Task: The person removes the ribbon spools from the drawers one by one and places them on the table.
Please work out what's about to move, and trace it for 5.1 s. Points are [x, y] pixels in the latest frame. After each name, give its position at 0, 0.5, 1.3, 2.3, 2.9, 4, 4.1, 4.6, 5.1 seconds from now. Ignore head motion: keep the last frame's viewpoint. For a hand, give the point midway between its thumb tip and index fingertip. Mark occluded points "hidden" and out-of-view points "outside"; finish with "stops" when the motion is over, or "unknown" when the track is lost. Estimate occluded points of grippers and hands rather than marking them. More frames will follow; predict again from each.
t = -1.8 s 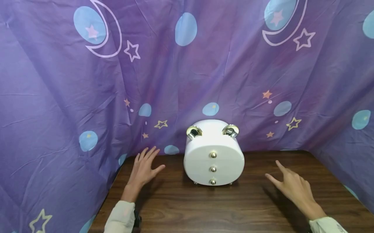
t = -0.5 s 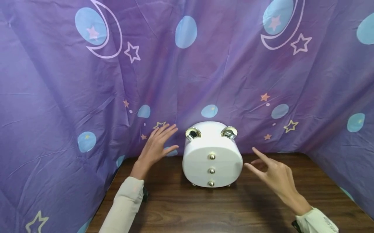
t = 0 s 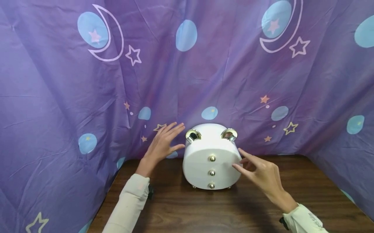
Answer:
white arched-front drawer with gold knob: [212, 157] [212, 157] [212, 157] [212, 158] [213, 160] [214, 170] [215, 171] [215, 176] [215, 179]
left hand: [190, 136] [194, 135] [197, 136] stops
right hand: [240, 157] [225, 160] [220, 160] [218, 159] [219, 163] [222, 174] [222, 176] [223, 181] [222, 188]

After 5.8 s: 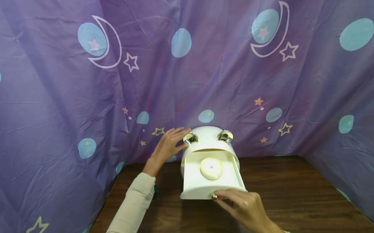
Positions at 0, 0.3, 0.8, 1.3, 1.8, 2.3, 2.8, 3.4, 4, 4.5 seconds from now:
cream ribbon spool: [212, 168] [212, 168] [212, 168] [212, 168] [212, 168] [209, 166] [211, 166] [214, 162] [237, 154] [264, 158]
right hand: [221, 195] [221, 193] [219, 194] [220, 181] [220, 161] [215, 165] [214, 165] [217, 161] [240, 153] [266, 155]

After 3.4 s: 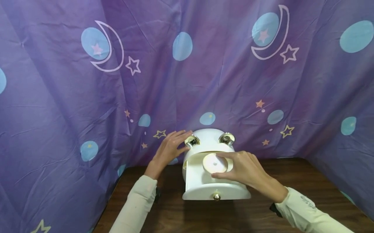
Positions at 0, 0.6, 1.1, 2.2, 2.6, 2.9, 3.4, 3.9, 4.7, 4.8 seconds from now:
cream ribbon spool: [215, 164] [239, 155] [266, 159] [275, 183] [273, 183] stops
right hand: [218, 163] [242, 155] [268, 157] [278, 179] [274, 180] [273, 181] [270, 182] [266, 165] [243, 171] [240, 176]

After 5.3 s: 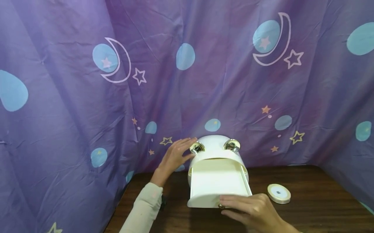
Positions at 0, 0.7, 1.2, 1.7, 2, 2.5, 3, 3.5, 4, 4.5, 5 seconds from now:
white arched-front drawer with gold knob: [220, 193] [220, 192] [219, 184] [217, 174] [217, 170] stops
white rectangular drawer with gold knob: hidden hidden hidden [217, 185] [217, 185] [217, 185] [217, 185] [217, 185] [218, 185] [218, 189] [219, 195]
right hand: [226, 206] [224, 205] [222, 190] [220, 177] [220, 174] [220, 170] [221, 176] [221, 186] [220, 185] [220, 189] [222, 200]

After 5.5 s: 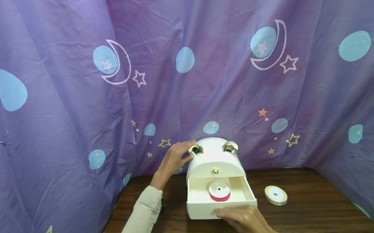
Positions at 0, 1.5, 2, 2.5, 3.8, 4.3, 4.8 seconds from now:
red ribbon spool: [219, 191] [219, 191] [219, 191] [219, 191] [218, 195] [218, 192] [238, 189]
right hand: [225, 214] [225, 218] [222, 205] [222, 186] [219, 192] [218, 186] [237, 185]

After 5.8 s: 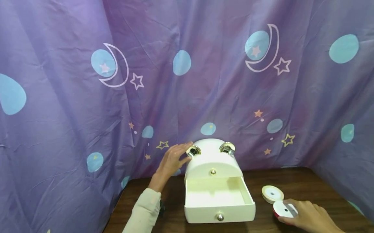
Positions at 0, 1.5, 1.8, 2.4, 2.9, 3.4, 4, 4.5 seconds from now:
red ribbon spool: [286, 211] [294, 211] stops
right hand: [283, 206] [291, 200] [291, 191] [274, 179] [256, 184] [239, 197] [227, 216] [226, 216]

